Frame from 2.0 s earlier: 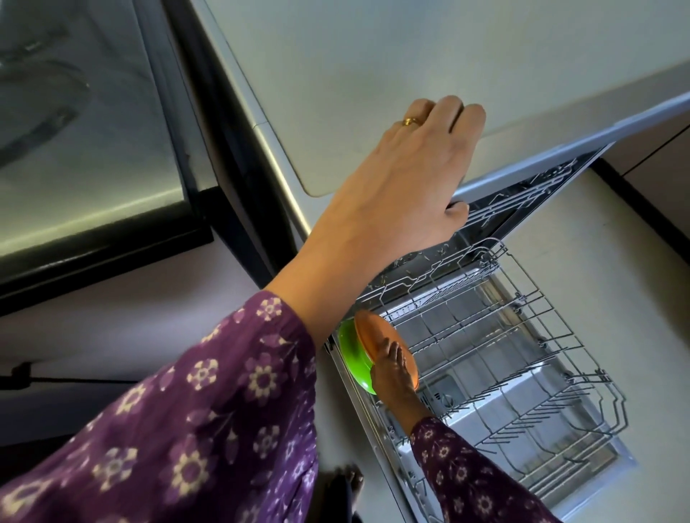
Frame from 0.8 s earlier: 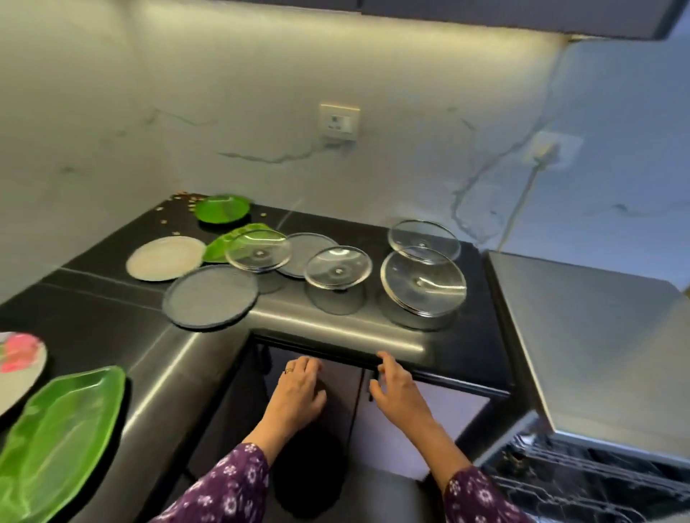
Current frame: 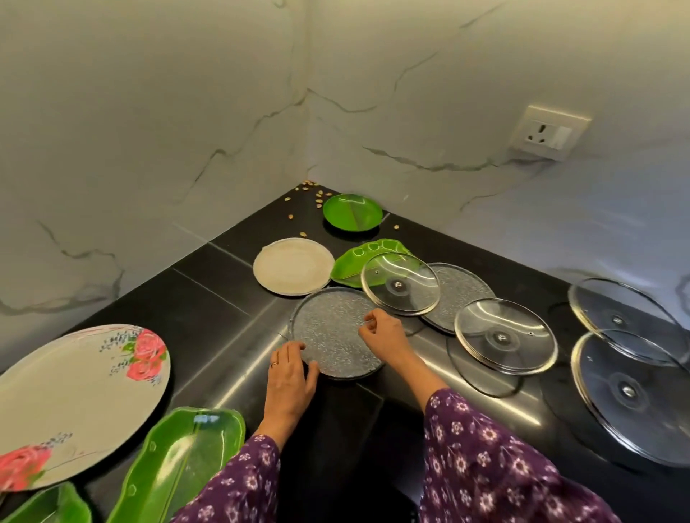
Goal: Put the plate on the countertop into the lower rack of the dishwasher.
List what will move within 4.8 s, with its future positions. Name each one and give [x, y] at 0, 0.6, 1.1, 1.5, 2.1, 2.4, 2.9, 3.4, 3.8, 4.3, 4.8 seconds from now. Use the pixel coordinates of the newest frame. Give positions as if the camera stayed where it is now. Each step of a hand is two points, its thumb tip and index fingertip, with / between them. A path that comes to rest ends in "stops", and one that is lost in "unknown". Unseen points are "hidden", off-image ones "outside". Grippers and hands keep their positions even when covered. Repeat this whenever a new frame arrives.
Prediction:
grey speckled plate: [336, 332] [341, 335] [339, 335] [351, 357] [511, 511] outside outside outside outside outside outside
left hand: [315, 362]/[305, 352] [289, 350]/[292, 343] [285, 353]/[290, 344] [281, 352]/[287, 342] [404, 387]/[394, 387] outside outside outside outside outside outside
right hand: [361, 328]/[365, 321] [342, 307]/[340, 293] [384, 342]/[397, 331] [402, 367]/[418, 360] outside outside outside outside outside outside outside

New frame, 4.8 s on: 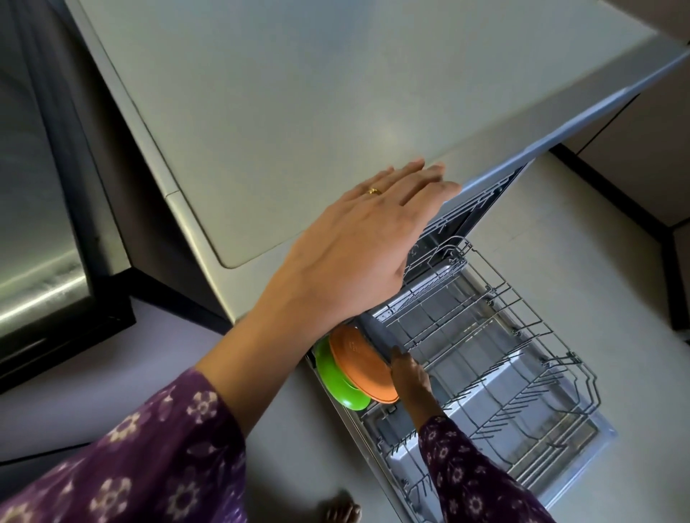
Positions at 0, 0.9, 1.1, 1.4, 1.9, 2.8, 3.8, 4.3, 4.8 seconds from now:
left hand: [395, 235]/[450, 176] [298, 458]/[318, 423] outside unknown
right hand: [395, 360]/[397, 345] [372, 517]/[372, 460] outside unknown

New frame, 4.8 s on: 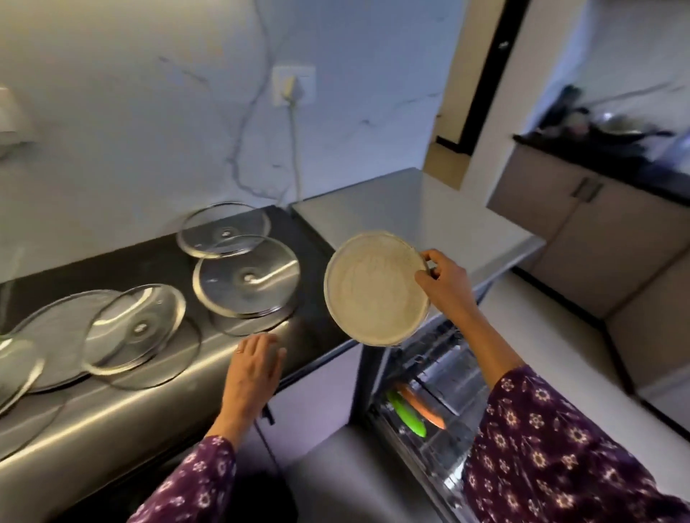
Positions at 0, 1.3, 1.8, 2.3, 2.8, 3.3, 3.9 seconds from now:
beige round plate: [377, 288] [453, 349] [444, 363] [439, 371] [443, 370] [456, 361] hidden
left hand: [282, 349]/[277, 345] [448, 278]/[440, 268] [445, 280]/[437, 272] [445, 280]/[436, 271] [447, 280]/[438, 272] [449, 277]/[443, 272] [235, 385]/[228, 376]
right hand: [420, 273]/[416, 264] [466, 351]/[460, 343] [451, 390]/[449, 377] [447, 407]/[444, 392] [445, 373]/[442, 373] [432, 378]/[427, 370] [289, 382]/[291, 382]

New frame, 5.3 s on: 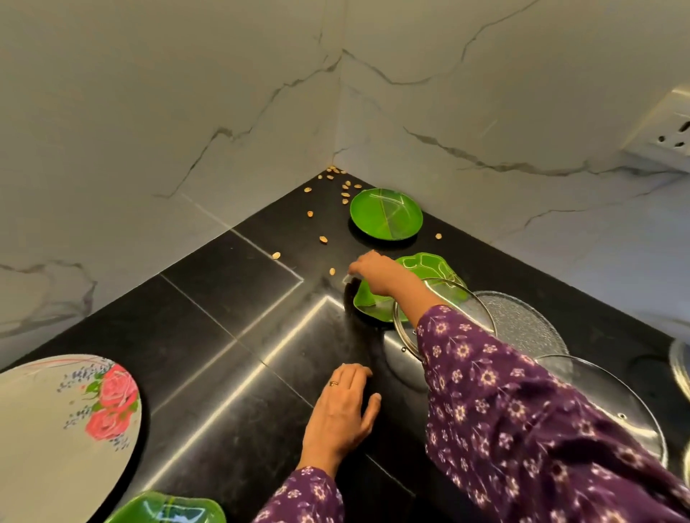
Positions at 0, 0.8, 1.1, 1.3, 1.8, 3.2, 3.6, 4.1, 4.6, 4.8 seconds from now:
green leaf-shaped plate: [410, 287] [397, 235] [556, 233] outside outside outside outside outside outside outside
left hand: [379, 393]/[372, 374] [379, 395]/[372, 377] [382, 399]/[372, 384] [400, 409]/[385, 394] outside outside outside outside outside outside
right hand: [373, 274]/[353, 269] [414, 205]/[404, 205] [620, 239]/[633, 236] outside outside outside outside outside outside outside

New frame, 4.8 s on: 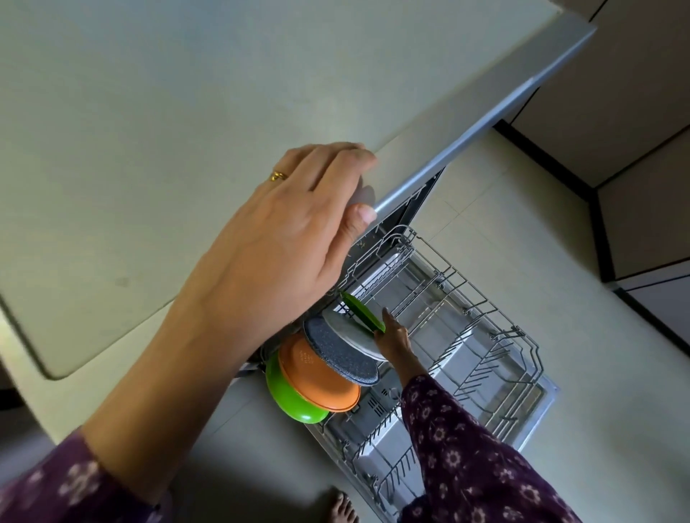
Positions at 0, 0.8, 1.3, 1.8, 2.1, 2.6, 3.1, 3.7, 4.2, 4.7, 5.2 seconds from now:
green leaf-shaped plate: [364, 315] [374, 327] stops
right hand: [381, 332]/[384, 304] outside unknown

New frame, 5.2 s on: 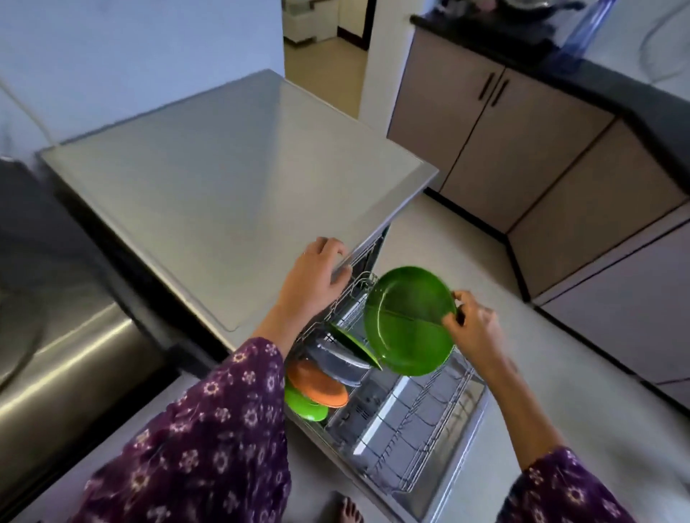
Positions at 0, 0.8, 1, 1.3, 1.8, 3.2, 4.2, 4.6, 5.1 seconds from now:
round green plate with leaf pattern: [410, 320] [364, 310] [357, 315] [347, 314] [348, 321] [290, 416] hidden hidden hidden
left hand: [346, 267]/[342, 256] [352, 242]/[357, 232] [346, 244]/[355, 232] [345, 243]/[356, 235] [344, 246]/[355, 236] outside unknown
right hand: [449, 315]/[451, 299] [369, 310]/[371, 295] [366, 318]/[365, 303] [354, 319]/[357, 307] [353, 332]/[360, 321] [110, 416]/[115, 407] outside outside outside

